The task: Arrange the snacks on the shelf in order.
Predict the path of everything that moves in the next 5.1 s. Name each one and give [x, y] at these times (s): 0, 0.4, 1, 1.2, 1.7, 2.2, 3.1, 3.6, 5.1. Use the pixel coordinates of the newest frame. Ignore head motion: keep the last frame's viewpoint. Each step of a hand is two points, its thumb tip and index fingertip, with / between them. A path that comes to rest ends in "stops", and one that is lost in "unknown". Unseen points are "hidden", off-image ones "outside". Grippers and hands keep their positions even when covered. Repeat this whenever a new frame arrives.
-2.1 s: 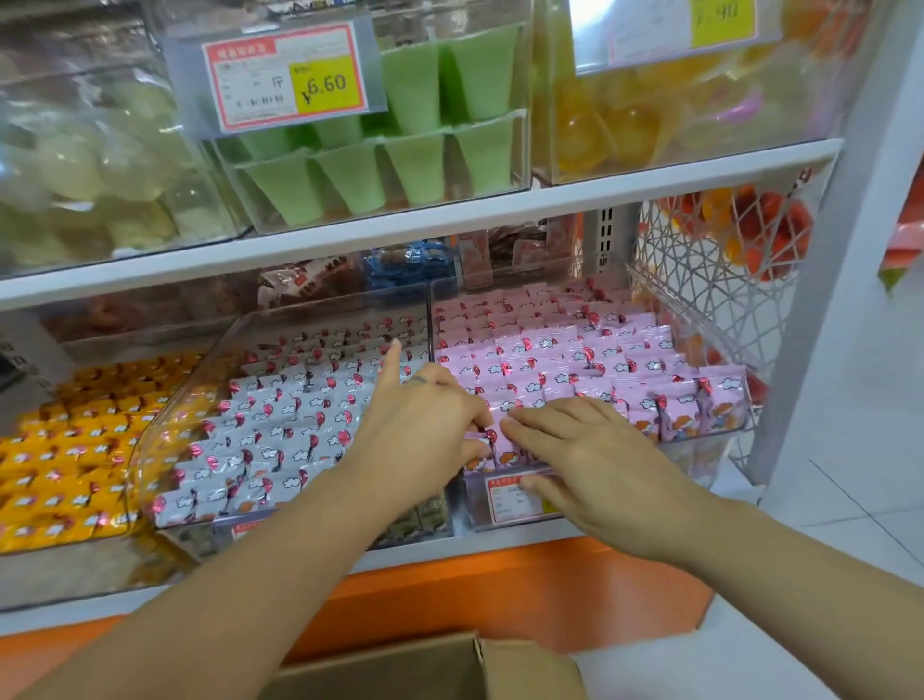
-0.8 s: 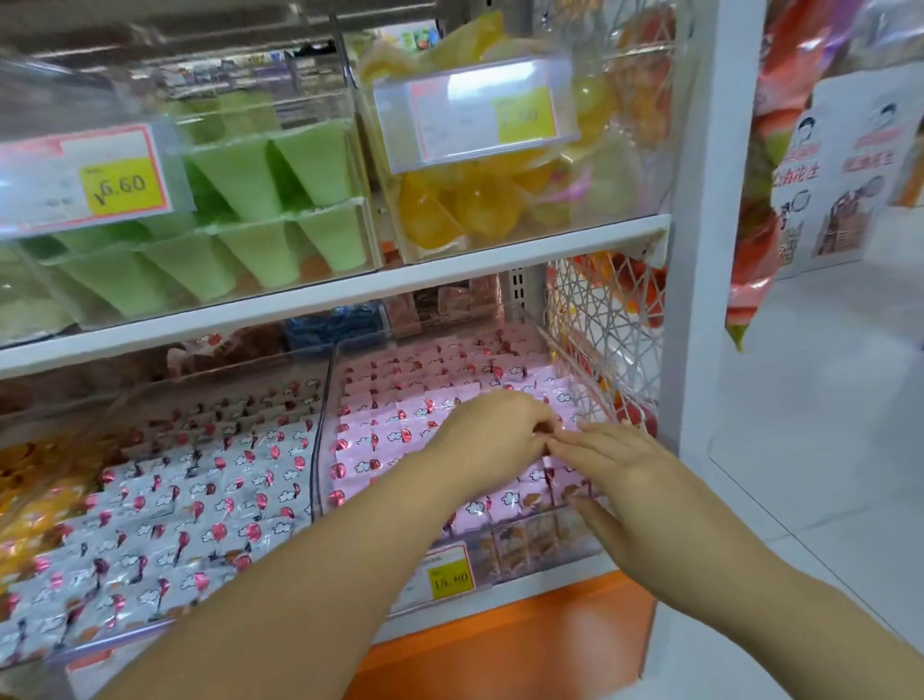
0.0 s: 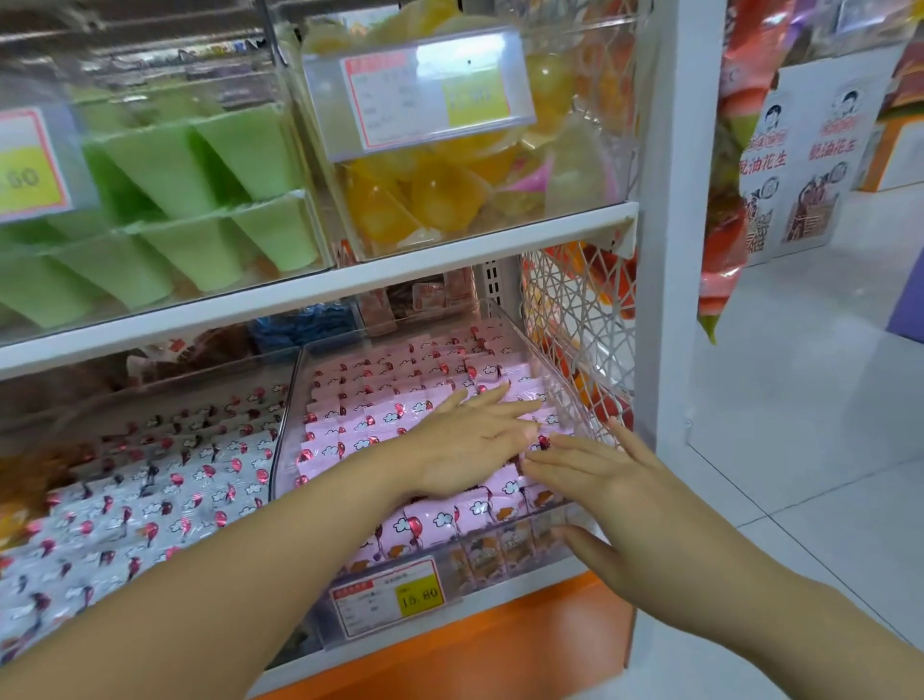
left hand: [533, 424]/[552, 406] [534, 448]/[558, 422] [504, 380]/[509, 338] [517, 426]/[524, 392] [519, 381]/[511, 353] [516, 364]/[502, 331] [546, 434]/[547, 406] [557, 422]/[571, 408] [575, 523]/[583, 434]
right hand: [555, 546]/[514, 481] [561, 542]/[517, 479] [583, 443]/[557, 391] [544, 439]/[527, 394] [548, 437]/[526, 402] [551, 446]/[526, 421] [573, 456]/[552, 429] [574, 473]/[552, 451] [614, 490]/[566, 423]

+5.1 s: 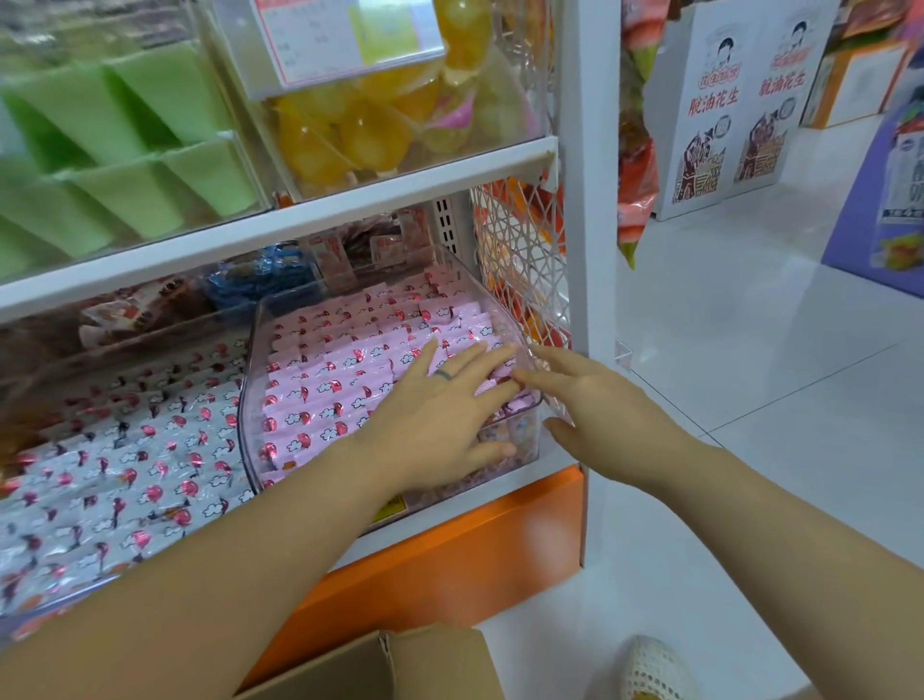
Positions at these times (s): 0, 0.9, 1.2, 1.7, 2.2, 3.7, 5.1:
left hand: [516, 436]/[523, 361] [515, 416]/[517, 356] [526, 425]/[522, 361] [435, 466]/[420, 383] [413, 471]/[406, 385] [435, 500]/[400, 403] [395, 414]/[396, 369]
right hand: [550, 407]/[507, 352] [513, 400]/[490, 327] [524, 399]/[483, 329] [414, 442]/[435, 358] [415, 428]/[428, 359] [420, 497]/[407, 400] [393, 423]/[413, 374]

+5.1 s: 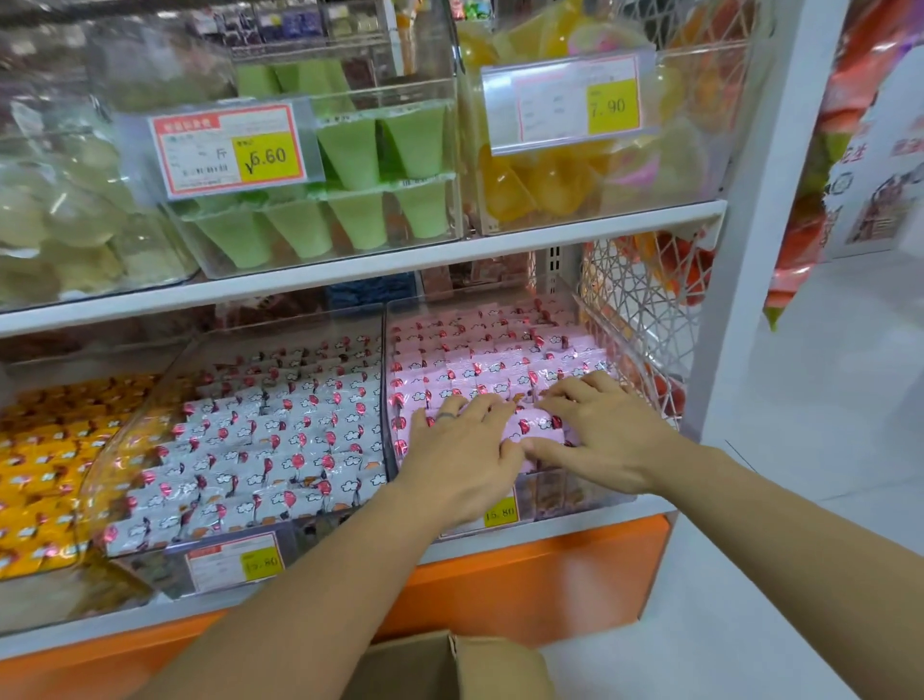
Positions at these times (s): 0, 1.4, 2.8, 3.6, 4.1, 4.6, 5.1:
left hand: [514, 431]/[514, 388] [492, 382]/[488, 353] [495, 342]/[473, 319] [518, 458]/[514, 400] [518, 455]/[512, 399] [513, 496]/[508, 421] [516, 519]/[499, 442]
right hand: [529, 441]/[527, 395] [523, 376]/[506, 356] [499, 336]/[489, 314] [550, 447]/[521, 399] [506, 419]/[509, 391] [553, 491]/[552, 415] [520, 498]/[534, 405]

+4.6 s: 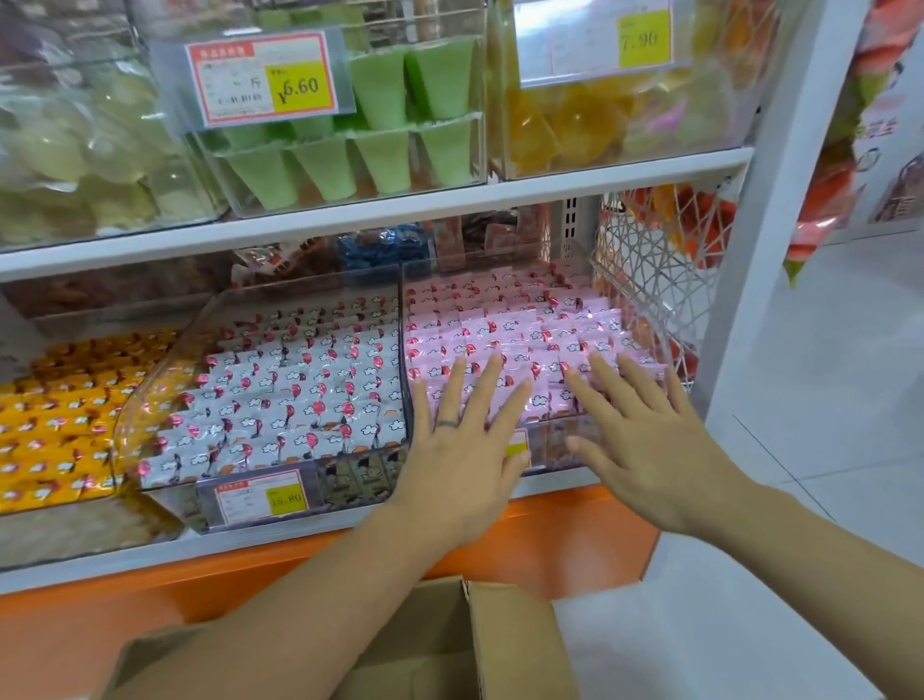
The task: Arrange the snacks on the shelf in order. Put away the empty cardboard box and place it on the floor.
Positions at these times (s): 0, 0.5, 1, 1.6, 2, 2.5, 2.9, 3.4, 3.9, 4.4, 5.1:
open cardboard box with yellow printed side: [404, 649] [404, 649] [404, 649] outside outside outside outside [595, 688] hidden hidden hidden
left hand: [527, 441]/[523, 371] [529, 466]/[512, 395] [401, 610]/[412, 535] outside outside outside outside outside unknown
right hand: [568, 431]/[566, 367] [534, 443]/[548, 359] [488, 603]/[508, 512] outside outside outside outside outside unknown

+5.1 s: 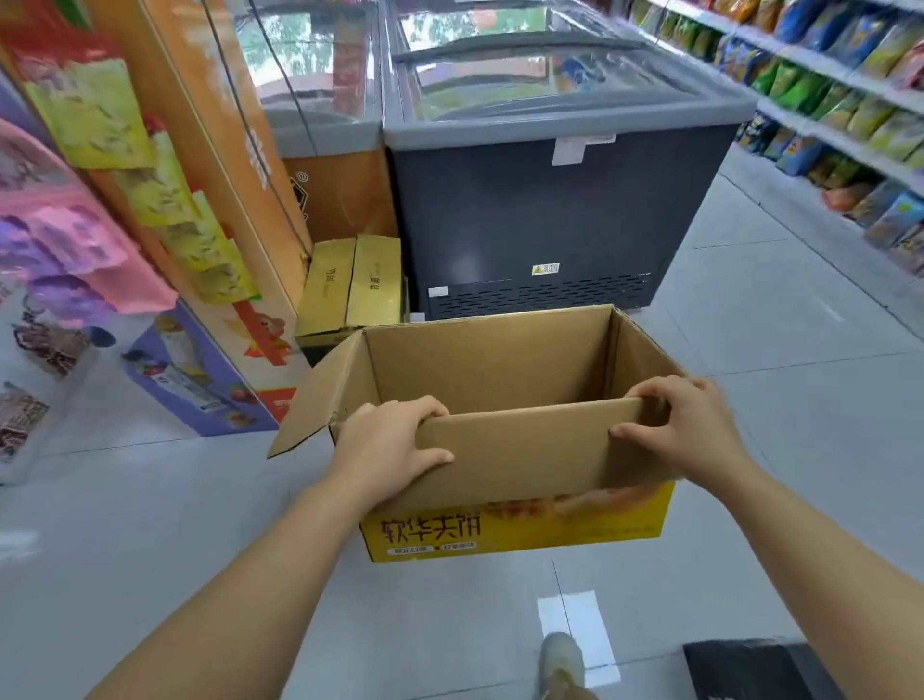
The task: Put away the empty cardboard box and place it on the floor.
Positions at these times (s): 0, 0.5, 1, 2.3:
open cardboard box with yellow printed side: [502, 426] [558, 276] [532, 246] [495, 328]
left hand: [460, 443]/[452, 414] [530, 286]/[523, 271] [511, 257]/[506, 250] [477, 354]/[475, 349]
right hand: [609, 423]/[624, 399] [627, 271]/[635, 255] [581, 248]/[587, 236] [531, 346]/[533, 342]

